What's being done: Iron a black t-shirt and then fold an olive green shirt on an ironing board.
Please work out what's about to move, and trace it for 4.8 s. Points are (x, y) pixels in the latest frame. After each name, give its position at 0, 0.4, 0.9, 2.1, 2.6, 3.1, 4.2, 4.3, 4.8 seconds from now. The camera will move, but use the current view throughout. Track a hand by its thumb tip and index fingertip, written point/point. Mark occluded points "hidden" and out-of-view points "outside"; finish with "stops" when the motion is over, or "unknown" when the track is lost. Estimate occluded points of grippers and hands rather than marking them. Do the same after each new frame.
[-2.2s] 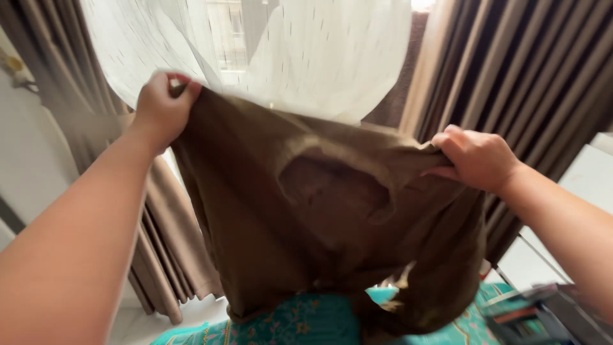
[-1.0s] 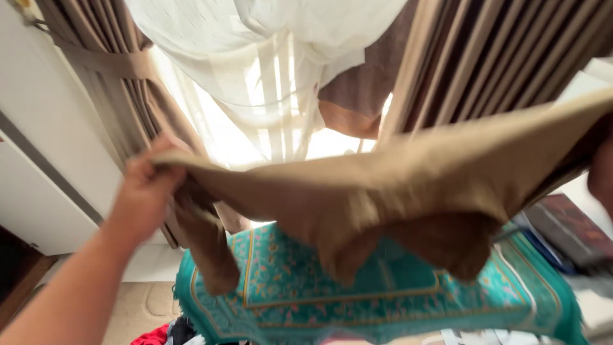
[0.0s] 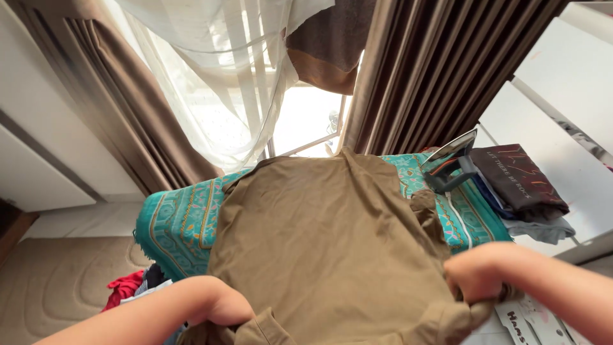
olive green shirt: (326, 254) (329, 228) (328, 219) (309, 209) (305, 201) (320, 198) (309, 205) (311, 205) (319, 202)
left hand: (258, 331)/outside (255, 247)/(257, 230) (235, 216)/(224, 194) (229, 172)/(222, 180) (230, 175)/(226, 167) (288, 195)/(289, 171) (415, 174)/(415, 163) (415, 180)/(408, 171) (417, 164)/(414, 163)
right hand: (470, 298)/(465, 299) (410, 246)/(408, 233) (466, 242)/(465, 239) (386, 179)/(387, 174) (364, 160)/(365, 150) (367, 196)/(374, 175) (426, 237)/(434, 244) (428, 236)/(436, 243) (438, 281)/(435, 281)

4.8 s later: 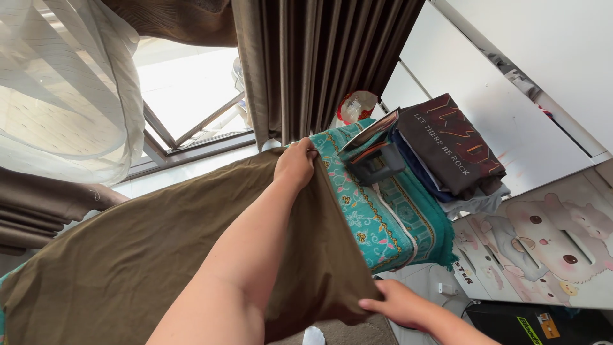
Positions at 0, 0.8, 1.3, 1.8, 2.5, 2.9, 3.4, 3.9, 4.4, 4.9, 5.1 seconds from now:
olive green shirt: (187, 254) (214, 254) (203, 251) (209, 240) (189, 244) (189, 244) (189, 244) (174, 239) (198, 232) (187, 235) (183, 237)
purple and grey clothes iron: (374, 151) (374, 151) (374, 151) (374, 151) (374, 151) (374, 151) (358, 150) (386, 217) (380, 250) (338, 235) (340, 224)
left hand: (313, 152)/(310, 150) (193, 249)/(189, 219) (49, 268)/(31, 269) (45, 263)/(44, 267) (62, 252)/(53, 240) (118, 244)/(96, 216) (238, 235)/(239, 206) (289, 147)/(294, 144) (322, 159)/(305, 157) (313, 156)/(309, 155) (306, 151)/(301, 148)
right hand: (363, 297)/(362, 291) (290, 254)/(277, 225) (305, 149)/(303, 149) (320, 143)/(317, 147) (241, 185)/(243, 152) (289, 210)/(292, 176) (359, 154)/(373, 154) (371, 187)/(390, 186) (364, 230)/(389, 230) (327, 215)/(349, 214) (332, 202)/(354, 202)

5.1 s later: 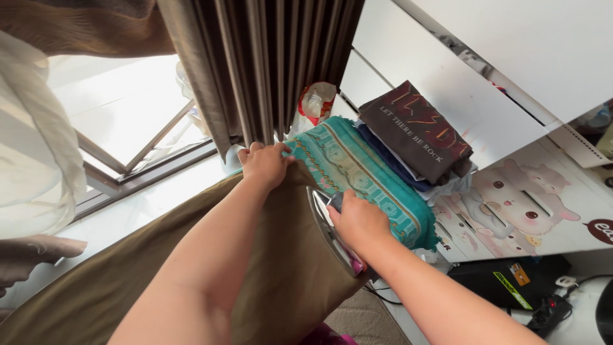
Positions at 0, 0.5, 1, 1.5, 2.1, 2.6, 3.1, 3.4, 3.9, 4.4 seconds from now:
olive green shirt: (177, 278) (187, 286) stops
purple and grey clothes iron: (340, 230) (322, 217) (307, 193) (239, 234) (255, 160) (236, 209) (238, 187) (211, 270) (216, 193) (191, 340)
left hand: (292, 159)/(285, 155) (252, 170)/(249, 157) (201, 237)/(184, 209) (179, 236)/(170, 214) (178, 238)/(166, 215) (181, 241)/(170, 217) (167, 272)/(147, 247) (143, 292)/(113, 269) (140, 293)/(115, 272) (131, 297)/(114, 273)
right hand: (329, 210)/(350, 205) (317, 193)/(339, 189) (308, 169)/(328, 165) (265, 226)/(289, 208) (260, 152)/(284, 140) (262, 211)/(279, 191) (246, 184)/(266, 171) (252, 261)/(264, 235) (217, 169)/(242, 157) (250, 310)/(263, 278)

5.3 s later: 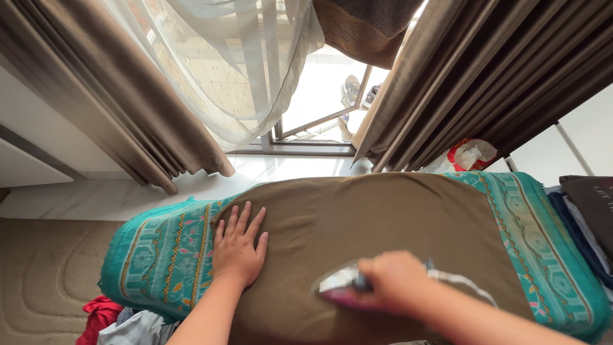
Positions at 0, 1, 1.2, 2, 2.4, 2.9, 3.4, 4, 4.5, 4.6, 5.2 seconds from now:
purple and grey clothes iron: (366, 287) (335, 262) (316, 325) (315, 232) (309, 210) (280, 222) (352, 203) (295, 289) (282, 261) (272, 292) (254, 305)
left hand: (265, 235)/(262, 208) (224, 224)/(213, 228) (222, 221)/(218, 219) (218, 216)/(215, 220) (218, 218)/(215, 219) (197, 216)/(193, 204) (210, 214)/(210, 216) (230, 219)/(226, 224) (221, 219)/(220, 218) (220, 218)/(220, 218) (215, 217)/(218, 217)
right hand: (345, 294)/(370, 278) (314, 259)/(337, 248) (296, 343)/(324, 322) (296, 227)/(319, 218) (285, 193)/(311, 190) (250, 218)/(274, 209) (332, 184)/(356, 184) (279, 294)/(305, 277) (253, 263)/(281, 253) (246, 308)/(273, 287) (237, 326)/(262, 298)

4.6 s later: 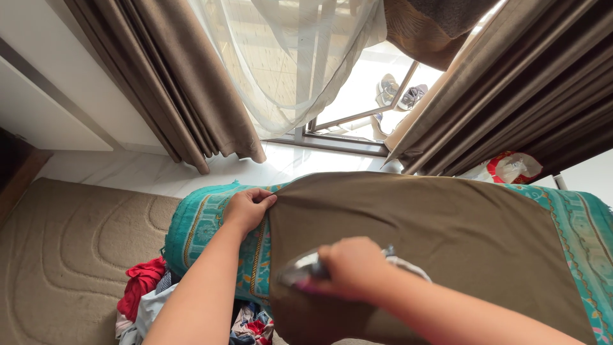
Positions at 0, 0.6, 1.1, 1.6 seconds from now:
purple and grey clothes iron: (333, 273) (314, 283) (322, 213) (335, 231)
left hand: (275, 198)/(272, 198) (269, 196)/(270, 197) (246, 190)/(254, 184) (241, 187)/(250, 187)
right hand: (309, 284)/(332, 269) (299, 300)/(320, 278) (295, 205)/(318, 198) (308, 231)/(332, 220)

